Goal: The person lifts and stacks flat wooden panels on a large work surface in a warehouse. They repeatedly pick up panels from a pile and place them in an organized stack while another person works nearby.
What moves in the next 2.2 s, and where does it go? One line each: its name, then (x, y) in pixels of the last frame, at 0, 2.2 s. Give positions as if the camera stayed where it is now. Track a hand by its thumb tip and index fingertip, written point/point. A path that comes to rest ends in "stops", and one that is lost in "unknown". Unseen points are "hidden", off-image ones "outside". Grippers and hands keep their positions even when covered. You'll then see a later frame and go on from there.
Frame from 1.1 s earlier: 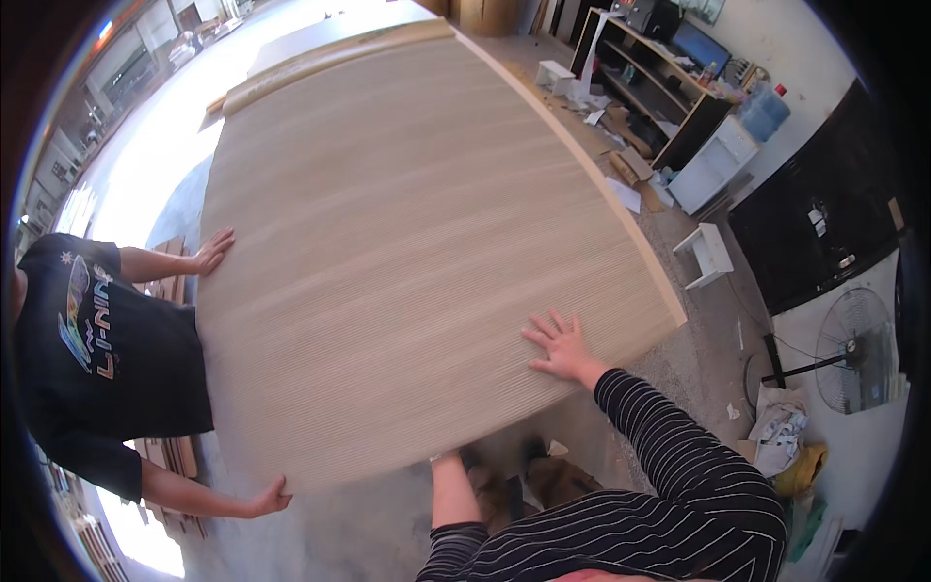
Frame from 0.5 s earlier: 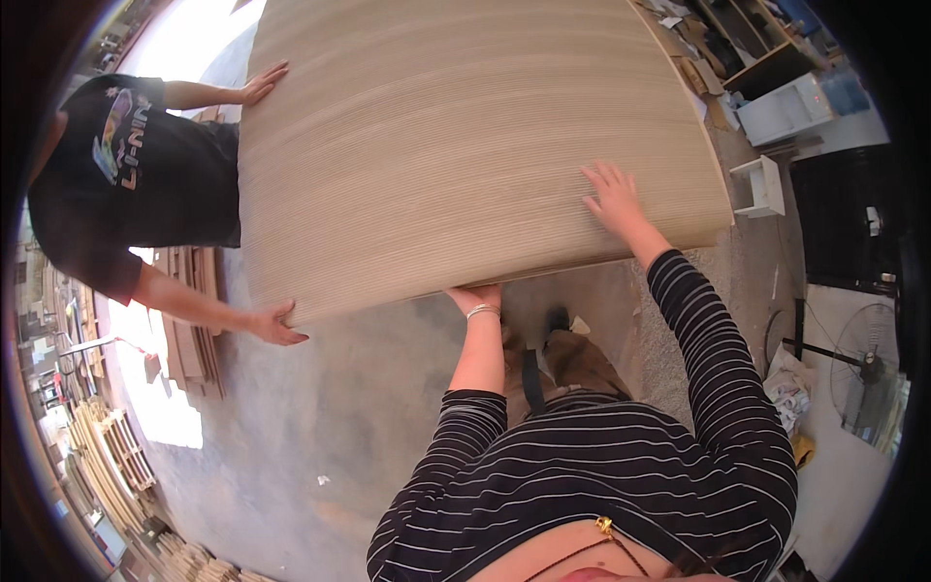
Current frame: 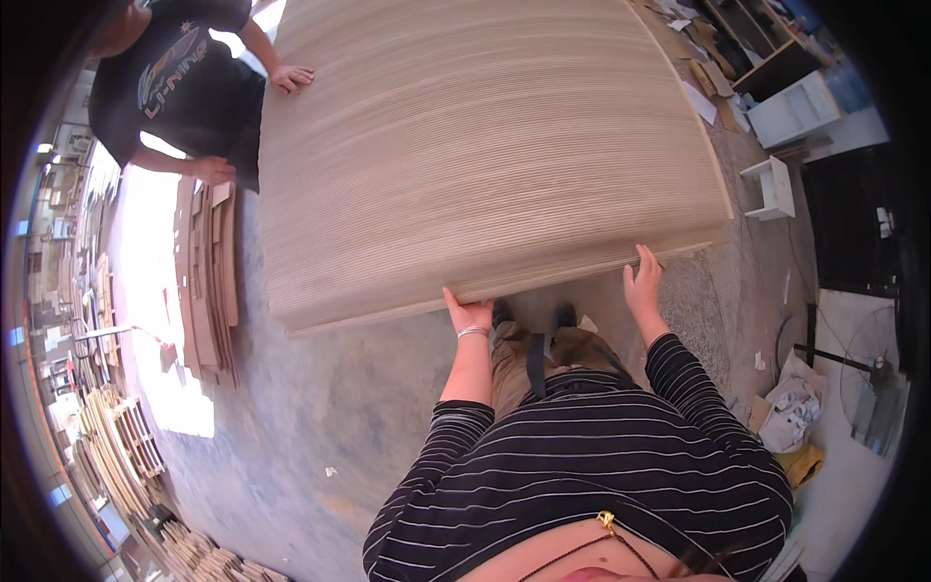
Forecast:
large corrugated cardboard sheet: (473, 109) (426, 61)

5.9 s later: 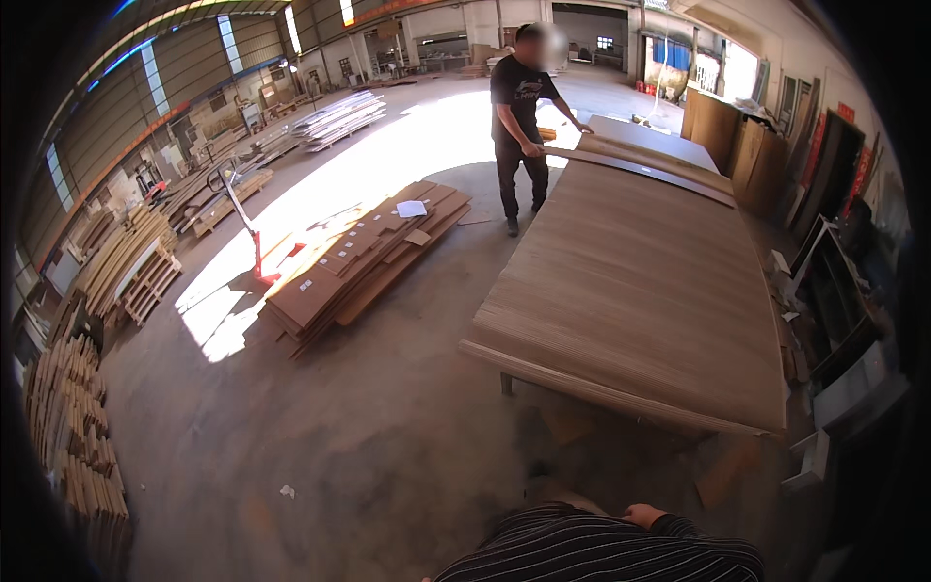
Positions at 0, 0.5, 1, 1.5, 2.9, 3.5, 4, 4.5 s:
stack of labelled wooden panels: (364, 250) (364, 250) (364, 250) (364, 250) (364, 250) (364, 250) (364, 250) (355, 274)
left hand: (441, 551)/(438, 555) (430, 516)/(429, 519) (397, 486)/(397, 485) (364, 441)/(368, 444) (285, 349)/(286, 354) (254, 376)/(254, 381) (285, 333)/(291, 340) (288, 334)/(293, 339)
right hand: (623, 521)/(623, 516) (514, 439)/(510, 434) (469, 394)/(465, 392) (459, 400)/(462, 403) (325, 342)/(339, 346) (292, 351)/(304, 358) (327, 333)/(331, 338) (321, 336)/(320, 338)

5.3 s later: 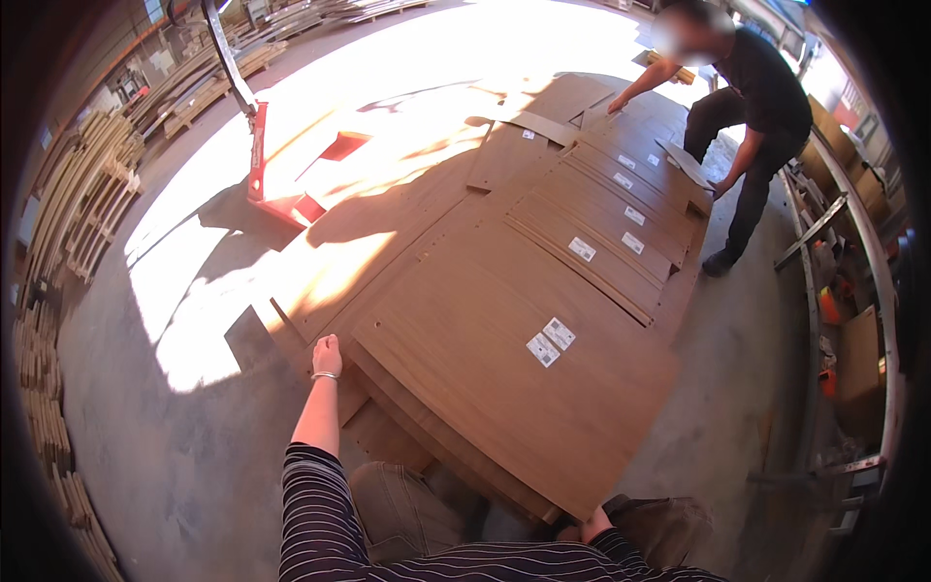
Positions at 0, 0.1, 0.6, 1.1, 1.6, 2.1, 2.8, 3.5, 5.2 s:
stack of labelled wooden panels: (567, 269) (565, 265) (580, 260) (577, 279) (681, 268) (721, 269) (674, 286) (685, 310) (661, 314)
left hand: (338, 335)/(331, 339) (346, 331)/(349, 339) (356, 327)/(367, 340) (332, 362)/(353, 380) (302, 401)/(373, 438) (451, 451)/(494, 478) (490, 429)/(507, 438) (536, 467)/(558, 465) (537, 453)/(536, 448)
right hand: (569, 510)/(570, 492) (570, 511)/(570, 491) (572, 500)/(564, 491) (605, 514)/(590, 506) (737, 554)/(714, 546) (799, 513)/(774, 507) (755, 448)/(739, 443) (745, 465)/(726, 464) (746, 485)/(754, 470)

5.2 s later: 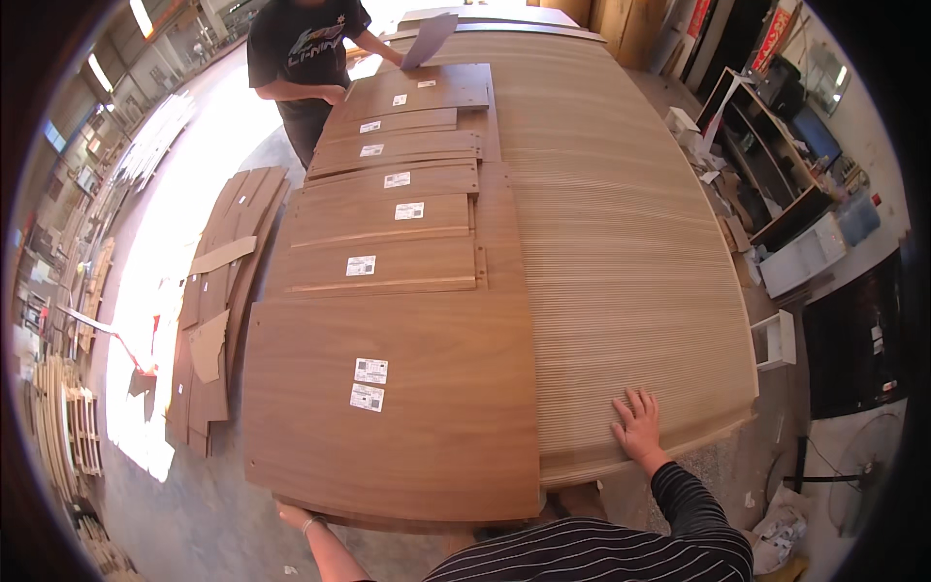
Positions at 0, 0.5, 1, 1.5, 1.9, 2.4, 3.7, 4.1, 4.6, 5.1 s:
large corrugated cardboard sheet: (582, 196) (582, 196) (582, 196) (582, 196) (582, 196) (582, 196) (533, 192) (533, 202) (560, 199) (560, 199)
stack of labelled wooden panels: (393, 262) (430, 234) (529, 187) (550, 176) (560, 181) (541, 168) (560, 190) stops
left hand: (280, 496)/(290, 487) (361, 511)/(371, 501) (485, 447)/(488, 451) (537, 436)/(541, 449) (497, 438)/(508, 444) (391, 448)/(387, 452) (444, 414)/(454, 428) (457, 467)/(469, 483) (467, 440)/(481, 457) (447, 415)/(431, 410)
right hand: (616, 425)/(619, 401) (683, 394)/(688, 375) (714, 361)/(707, 354) (728, 348)/(718, 343) (727, 365)/(716, 360) (698, 383)/(686, 378) (661, 450)/(674, 437) (673, 438)/(678, 430) (702, 396)/(711, 386) (692, 357)/(691, 353)

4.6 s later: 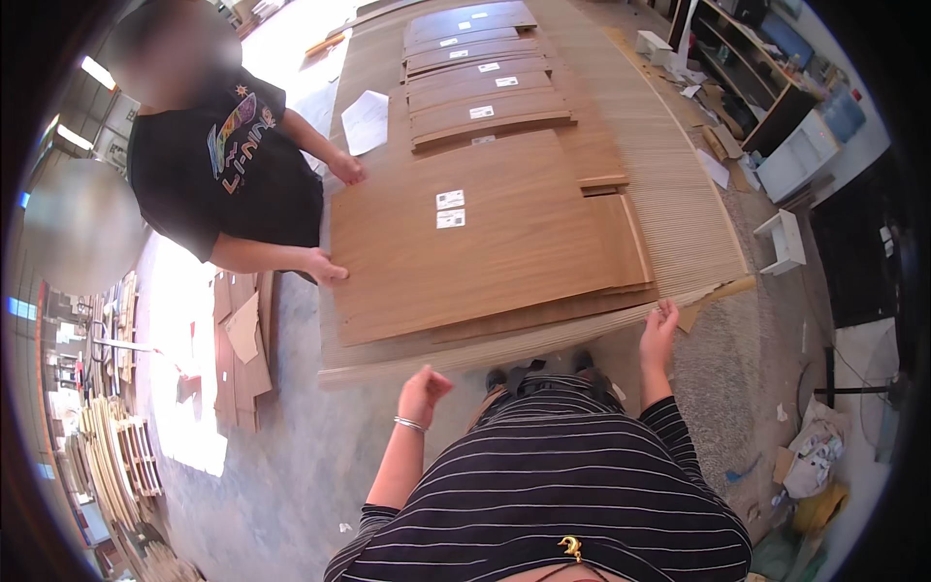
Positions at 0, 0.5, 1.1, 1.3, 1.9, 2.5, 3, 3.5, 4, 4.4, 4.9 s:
narrow wooden panels with end trim: (614, 240) (614, 240) (614, 240) (614, 240) (614, 240) (538, 256) (541, 297) (541, 296) (535, 271) stops
left hand: (426, 368)/(439, 381) (423, 354)/(412, 352) (452, 355)/(431, 348) (470, 378)/(453, 360) (453, 362)/(440, 355) (414, 307)/(414, 312) (430, 346)/(429, 349) (431, 340)/(421, 347) (419, 311)/(421, 320) stops
right hand: (655, 311)/(667, 300) (649, 273)/(654, 270) (663, 291)/(664, 289) (656, 313)/(663, 308) (644, 340)/(659, 324) (639, 266)/(641, 263) (661, 306)/(659, 304) (662, 303)/(660, 304) (648, 278)/(647, 282) stops

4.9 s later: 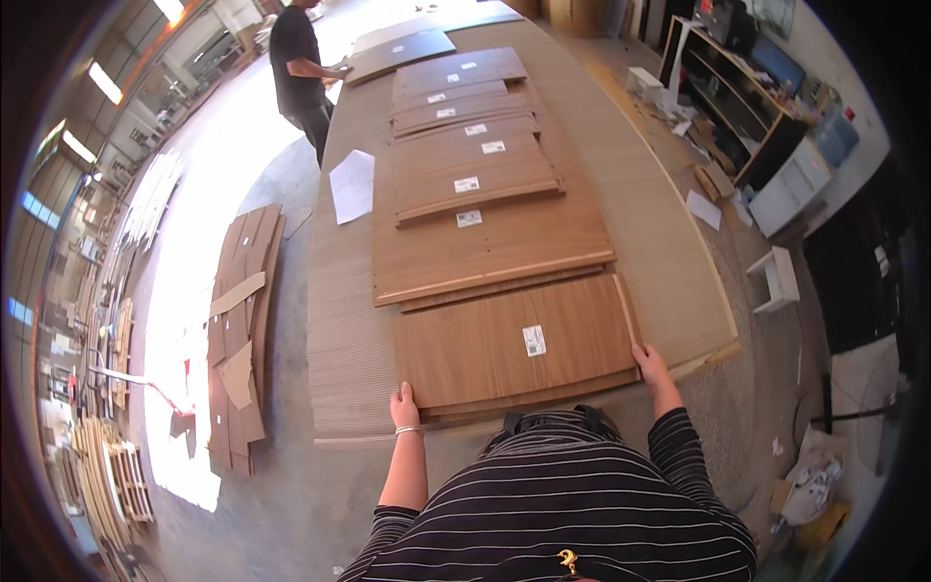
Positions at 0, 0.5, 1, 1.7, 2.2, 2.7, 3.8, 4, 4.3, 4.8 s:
narrow wooden panels with end trim: (516, 343) (516, 343) (520, 341) (525, 340) (544, 337) (656, 341) (685, 252) (681, 249) stops
wide wooden panel with edge trim: (483, 223) (483, 223) (483, 223) (483, 223) (483, 223) (483, 223) (483, 223) (483, 223) (485, 217) (496, 246)
left hand: (404, 382)/(406, 388) (405, 382)/(409, 389) (400, 384)/(405, 389) (380, 387)/(385, 394) (419, 394)/(403, 408) (542, 357)/(523, 347) (503, 340)/(501, 332) (430, 350)/(414, 348) (391, 303)/(390, 314) (409, 349)/(405, 355)
right hand: (633, 346)/(632, 347) (629, 330)/(633, 337) (625, 329)/(631, 334) (616, 345)/(624, 345) (636, 330)/(638, 339) (751, 388)/(742, 390) (710, 331)/(697, 347) (707, 315)/(706, 324) (616, 251)/(619, 250) (629, 305)/(630, 304)

